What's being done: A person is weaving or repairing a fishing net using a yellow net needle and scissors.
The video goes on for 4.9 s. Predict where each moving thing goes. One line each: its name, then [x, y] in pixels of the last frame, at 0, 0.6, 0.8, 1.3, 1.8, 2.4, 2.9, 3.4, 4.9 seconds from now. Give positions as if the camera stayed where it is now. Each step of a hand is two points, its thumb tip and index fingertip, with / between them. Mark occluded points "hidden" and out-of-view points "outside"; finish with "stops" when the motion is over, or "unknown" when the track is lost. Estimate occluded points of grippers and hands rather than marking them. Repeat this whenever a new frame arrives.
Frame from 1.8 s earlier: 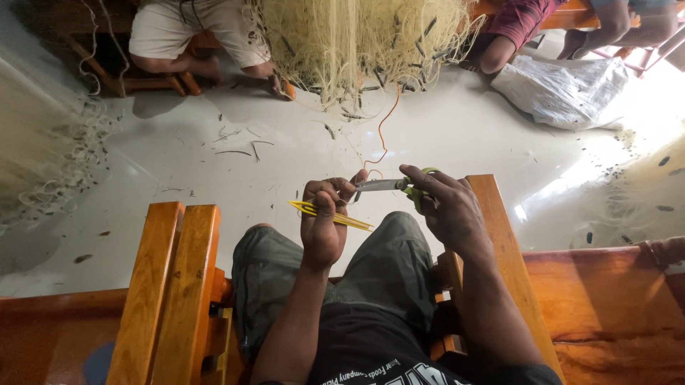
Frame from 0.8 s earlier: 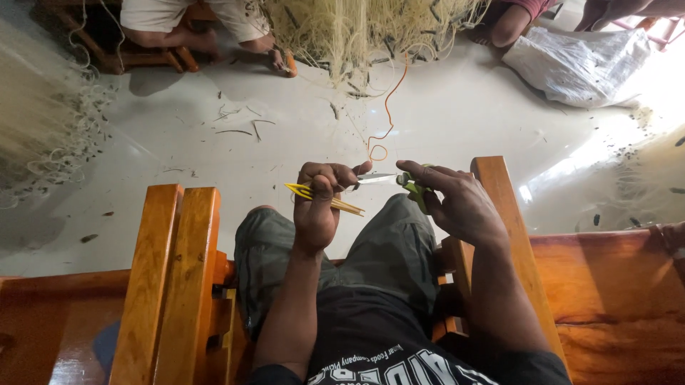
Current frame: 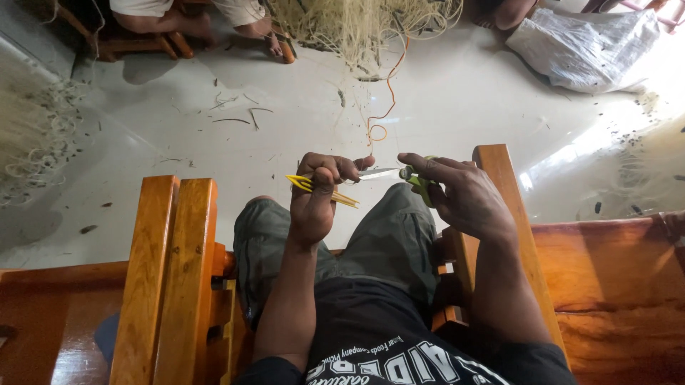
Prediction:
yellow net needle: [327, 194] [315, 194] [310, 196] [328, 210] [333, 211] [332, 210] [326, 202] [351, 210] [344, 206]
green-handled scissors: [407, 173] [415, 161] [418, 158] [415, 159] [417, 159] [412, 161] [411, 146] [429, 144] [417, 153]
small gray sinker weight: [355, 176] [355, 174] [344, 173] [362, 188] [368, 189] [368, 189] [366, 187] [374, 177] [363, 179]
left hand: [321, 174]/[336, 180] [295, 168]/[311, 175] [277, 167]/[292, 176] [294, 169]/[307, 179] [303, 168]/[315, 177] [301, 169]/[314, 178] [296, 167]/[314, 177] [346, 165]/[363, 156] [353, 174]/[346, 167]
right hand: [429, 188]/[400, 155] [427, 178]/[409, 143] [422, 177]/[413, 136] [431, 168]/[414, 133] [432, 163]/[414, 132] [427, 171]/[408, 138] [377, 177]/[392, 137] [391, 169]/[415, 128] [380, 179]/[404, 133]

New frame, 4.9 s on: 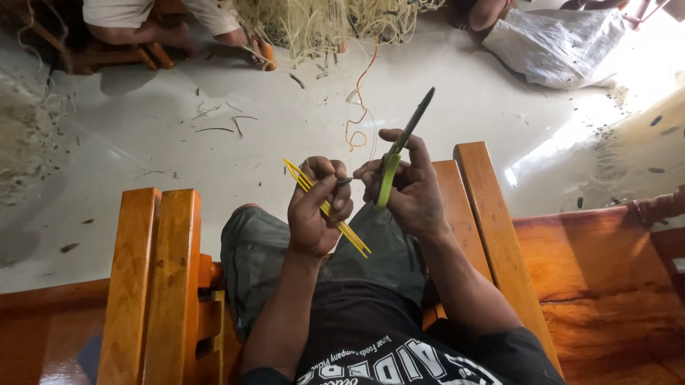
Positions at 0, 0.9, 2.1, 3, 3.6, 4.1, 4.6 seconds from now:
yellow net needle: [326, 209] [323, 207] [324, 198] [317, 190] [310, 191] [310, 192] [296, 193]
green-handled scissors: [395, 152] [389, 155] [404, 151] [397, 172] [371, 209] [372, 209] [412, 168]
left hand: [334, 176]/[327, 170] [339, 176]/[342, 181] [356, 182]/[338, 168] [331, 166]/[328, 168] [327, 167]/[325, 170] [330, 168]/[329, 172] [290, 158]/[289, 158]
right hand: [361, 180]/[382, 133] [358, 183]/[379, 135] [372, 179]/[393, 129] [385, 218]/[378, 169] [382, 238]/[357, 210] [383, 239]/[357, 210] [421, 203]/[411, 164]

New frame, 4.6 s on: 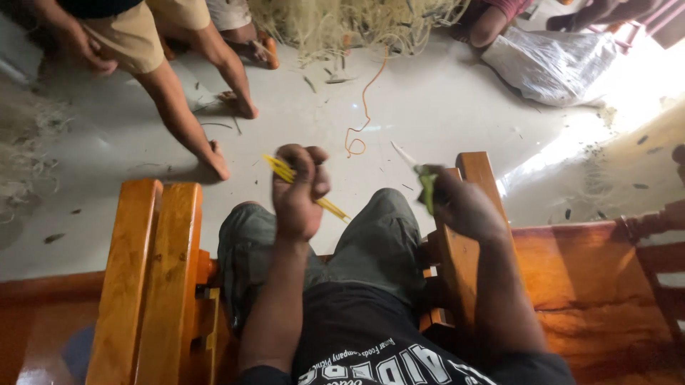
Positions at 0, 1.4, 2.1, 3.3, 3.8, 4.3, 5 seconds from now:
yellow net needle: [308, 191] [380, 172] [540, 140] [577, 181] [577, 195] [440, 185] [414, 177]
green-handled scissors: [422, 173] [477, 214] stops
small gray sinker weight: hidden hidden [340, 170] hidden hidden hidden [334, 194]
left hand: [306, 156]/[303, 156] [386, 183]/[382, 176] [351, 183]/[353, 181] [358, 193]/[355, 190] [351, 192]/[348, 190] [368, 202]/[364, 201] [358, 189]/[343, 188]
right hand: [427, 208]/[420, 169] [388, 180]/[390, 168] [560, 138]/[545, 131] [670, 155]/[634, 144] [667, 176]/[646, 184] [416, 201]/[427, 195] [380, 183]/[382, 180]

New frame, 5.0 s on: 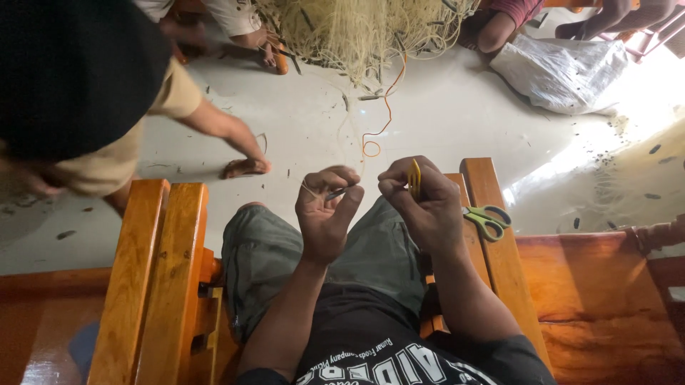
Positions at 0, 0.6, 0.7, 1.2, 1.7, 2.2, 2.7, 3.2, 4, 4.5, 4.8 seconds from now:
yellow net needle: [414, 178] [423, 178] [420, 179] [419, 170] [405, 173] [404, 175] [402, 181] [411, 160] [339, 171] [379, 203] [391, 173]
small gray sinker weight: [335, 194] [325, 184] [334, 180] [341, 178] [337, 189] [337, 193] [331, 192] [322, 193] [336, 174] [343, 164] [346, 176]
left hand: [359, 188]/[344, 187] [348, 180]/[330, 166] [357, 177]/[344, 159] [362, 176]/[364, 173] [360, 185]/[364, 180] [359, 190]/[363, 182] [355, 188]/[359, 185] [345, 188]/[347, 186] [363, 175]/[358, 167] [368, 162]/[370, 163] [371, 174]/[373, 173]
right hand: [381, 183]/[383, 180] [386, 182]/[389, 177] [384, 181]/[388, 176] [378, 171]/[380, 166] [367, 176]/[367, 171] [368, 178]/[367, 175] [379, 194]/[367, 174] [368, 163]/[377, 161] [345, 181]/[340, 171] [385, 211]/[374, 205] [401, 177]/[400, 162]

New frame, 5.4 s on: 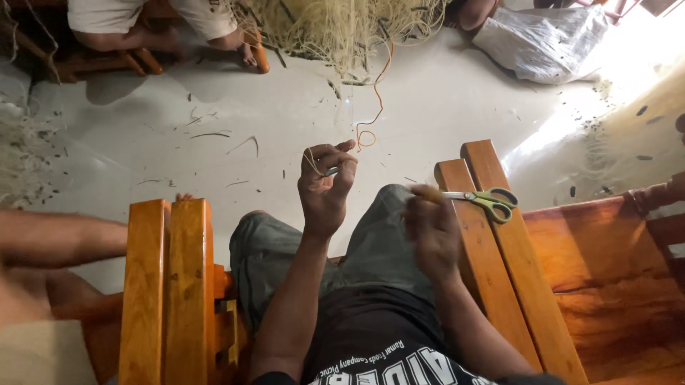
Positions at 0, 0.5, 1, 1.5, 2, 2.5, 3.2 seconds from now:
yellow net needle: [426, 194] [381, 211] [381, 239] [379, 159] [343, 170] [465, 242] [354, 248]
small gray sinker weight: [331, 171] [335, 176] [313, 170] hidden hidden hidden [316, 173]
left hand: [353, 165]/[356, 163] [360, 170]/[361, 170] [339, 168]/[336, 161] [302, 164]/[311, 191] [311, 170]/[322, 189] [344, 157]/[353, 167] [339, 161]/[334, 171]
right hand: [430, 207]/[411, 207] [368, 212]/[368, 229] [366, 237]/[379, 253] [390, 154]/[375, 134] [352, 167]/[355, 154] [396, 217]/[401, 223] [343, 256]/[353, 277]

